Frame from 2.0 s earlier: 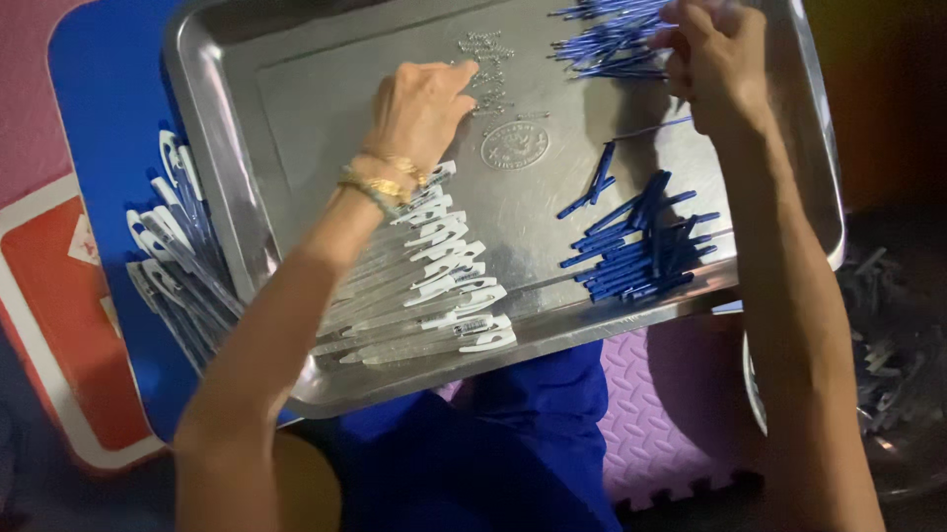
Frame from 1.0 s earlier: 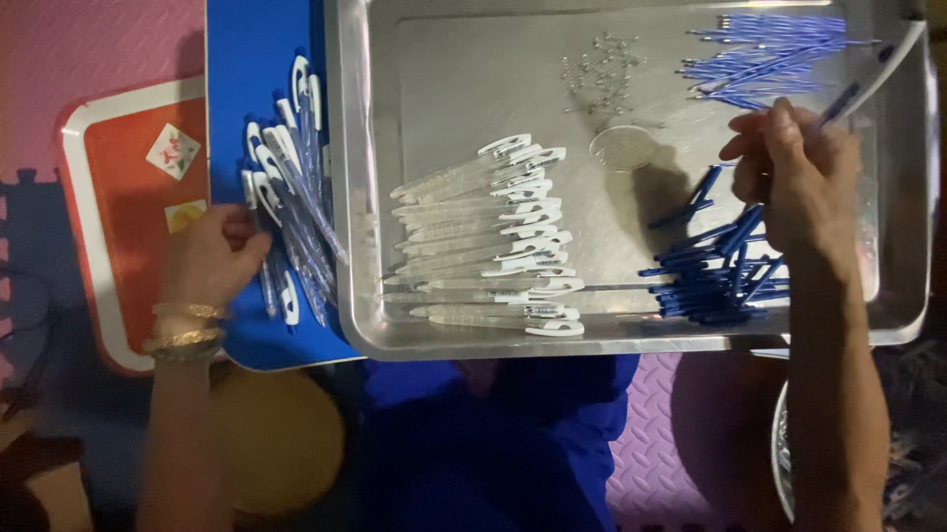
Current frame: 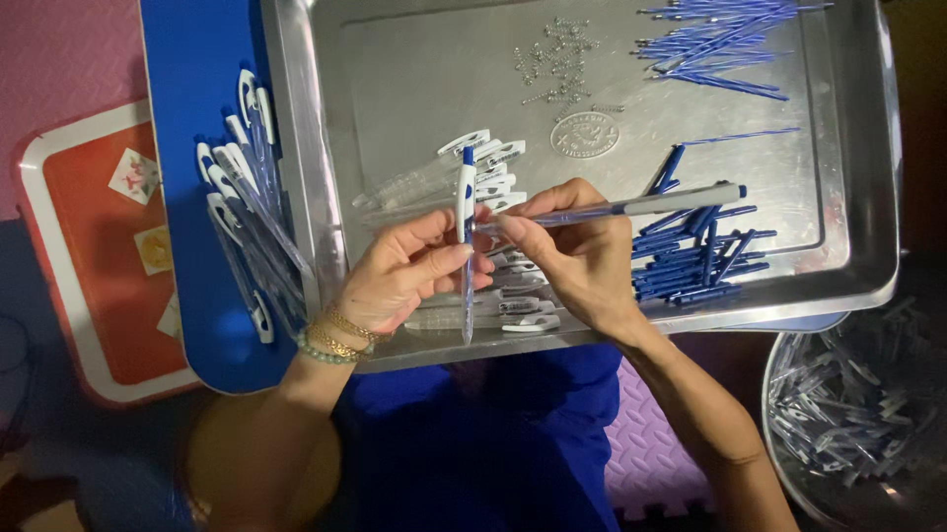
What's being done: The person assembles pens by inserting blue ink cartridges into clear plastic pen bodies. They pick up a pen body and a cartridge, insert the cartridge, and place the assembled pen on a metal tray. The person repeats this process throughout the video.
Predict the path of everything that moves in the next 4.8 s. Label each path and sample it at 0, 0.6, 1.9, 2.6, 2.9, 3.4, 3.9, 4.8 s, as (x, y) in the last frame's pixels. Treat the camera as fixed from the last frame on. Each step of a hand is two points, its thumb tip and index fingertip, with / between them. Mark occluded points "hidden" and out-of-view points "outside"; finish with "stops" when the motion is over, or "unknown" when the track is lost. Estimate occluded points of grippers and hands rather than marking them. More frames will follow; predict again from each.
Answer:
clear pen with white clip and blue button: (621, 208) (617, 213) (710, 58) (686, 139) (682, 45) hidden hidden (801, 44)
clear pen barrel with white clip: (468, 244) (470, 249) (506, 335) (511, 262) (507, 189) (489, 36) (443, 96) (421, 128)
dark blue pen plunger: (468, 160) (478, 167) (620, 153) (644, 206) hidden hidden hidden hidden
thin blue ink cartridge: (468, 266) (468, 271) (537, 283) (559, 189) (590, 107) (624, 53) (688, 55) hidden
left hand: (471, 250)/(488, 213) (483, 253)/(491, 216) (517, 337)/(549, 246) (525, 258)/(563, 170) (523, 195)/(563, 118) (519, 62)/(517, 77) (463, 89)/(467, 86) (253, 244)/(218, 211)
right hand: (504, 224)/(523, 215) (501, 219)/(515, 218) (666, 91)/(645, 126) (652, 164)/(634, 163) (638, 60)/(625, 83) (702, 12)/(667, 32) (780, 16)/(749, 37) (753, 69)/(737, 66)

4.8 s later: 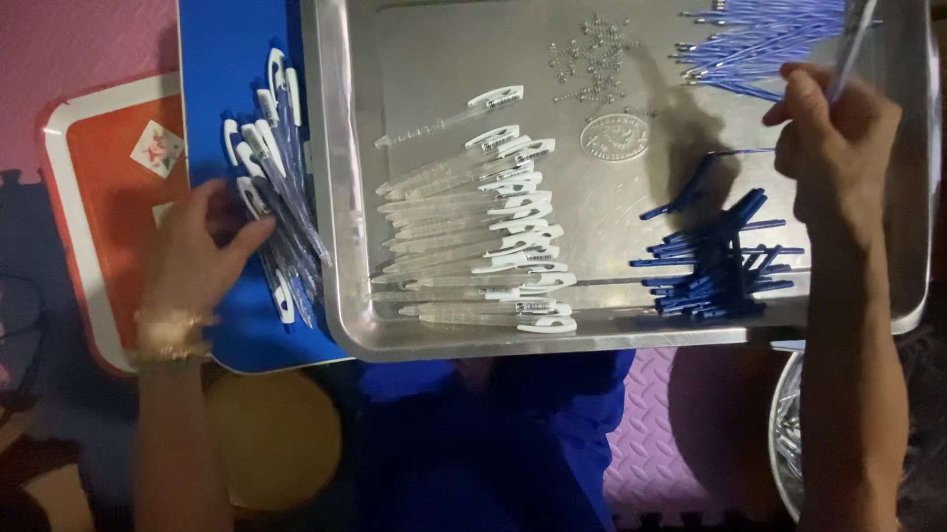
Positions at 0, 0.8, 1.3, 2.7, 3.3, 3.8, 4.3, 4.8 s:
clear pen with white clip and blue button: (849, 52) (739, 163) (585, 179) (670, 251) (644, 296) (700, 139) (773, 97) (785, 190)
clear pen barrel with white clip: (269, 244) (367, 263) (445, 235) (516, 258) (515, 258) (533, 280) (532, 335) (518, 328)
dark blue pen plunger: hidden (389, 336) hidden (529, 182) (526, 172) (587, 206) (659, 192) (738, 237)
thin blue ink cartridge: hidden (364, 253) (431, 236) (513, 277) (513, 276) (523, 294) (572, 285) (573, 260)
left hand: (271, 223)/(237, 187) (365, 252)/(378, 199) (442, 249)/(434, 240) (532, 274)/(538, 242) (534, 268)/(528, 245) (550, 295)/(566, 244) (549, 340)/(586, 250) (541, 332)/(581, 244)
right hand: (796, 74)/(779, 71) (699, 165)/(646, 191) (540, 241)/(524, 232) (553, 247)/(583, 241) (540, 257)/(564, 259) (618, 187)/(586, 192) (704, 137)/(681, 166) (758, 221)/(750, 228)

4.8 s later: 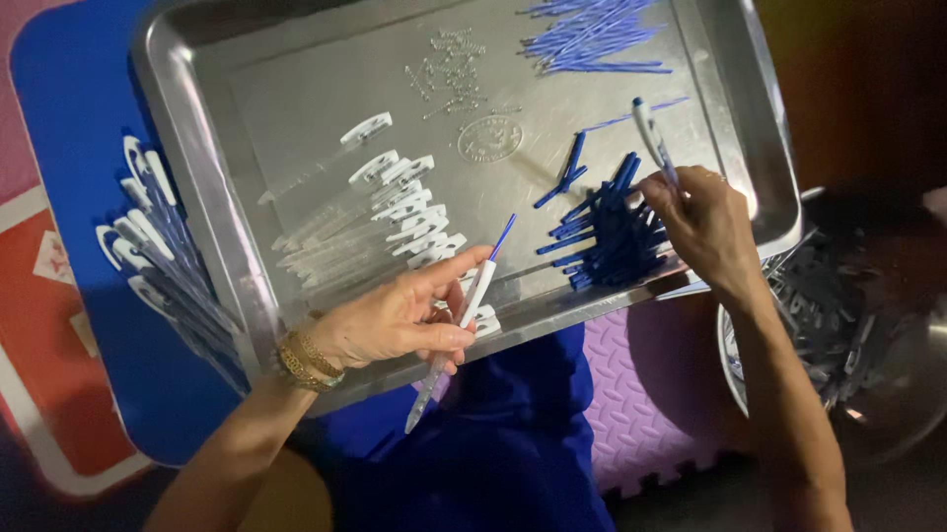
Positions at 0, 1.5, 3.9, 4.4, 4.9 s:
clear pen with white clip and blue button: (658, 152) outside (485, 218) (477, 225) (503, 212)
clear pen barrel with white clip: (450, 344) (417, 104) hidden hidden hidden
thin blue ink cartridge: (484, 266) (622, 30) hidden hidden hidden
left hand: (469, 342)/(490, 248) (429, 101)/(434, 109) unknown
right hand: (643, 186)/(642, 193) (672, 9)/(672, 21) (479, 244)/(474, 220) (466, 245)/(469, 241) (482, 228)/(470, 211)

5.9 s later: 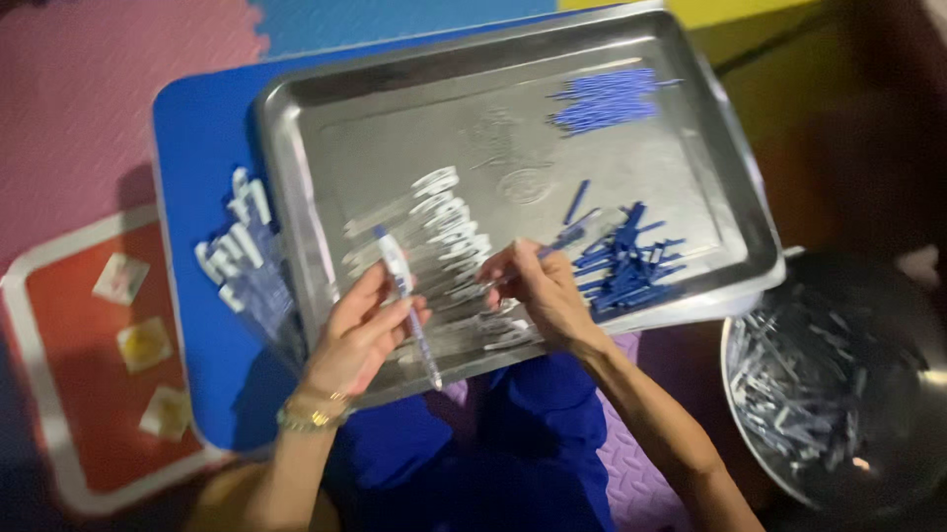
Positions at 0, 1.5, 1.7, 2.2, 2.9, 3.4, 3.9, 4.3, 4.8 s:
clear pen with white clip and blue button: (550, 247) (492, 362) (509, 307) (545, 273) (548, 340) (490, 224) (567, 171) (591, 173) (646, 216)
clear pen barrel with white clip: (408, 307) (432, 323) (440, 323) (444, 324) (450, 322) (436, 340) (427, 335) (426, 337) (436, 313)
dark blue pen plunger: (380, 235) (417, 250) (434, 249) (450, 248) (444, 249) (463, 269) (514, 238) (541, 236) (631, 253)
thin blue ink cartridge: (414, 322) (436, 341) (441, 340) (443, 341) (451, 338) (432, 352) (455, 300) (473, 297) (487, 276)
left hand: (409, 301)/(406, 260) (428, 317)/(433, 290) (448, 315)/(452, 291) (447, 314)/(461, 291) (458, 314)/(459, 284) (443, 339)/(450, 290) (449, 332)/(461, 284) (462, 323)/(476, 293) (461, 301)/(482, 275)
right hand: (516, 235)/(494, 271) (451, 318)/(457, 307) (437, 301)/(444, 295) (462, 284)/(473, 284) (462, 310)/(472, 310) (468, 271)/(457, 274) (540, 196)/(538, 207) (570, 202)/(556, 202) (641, 239)/(645, 236)

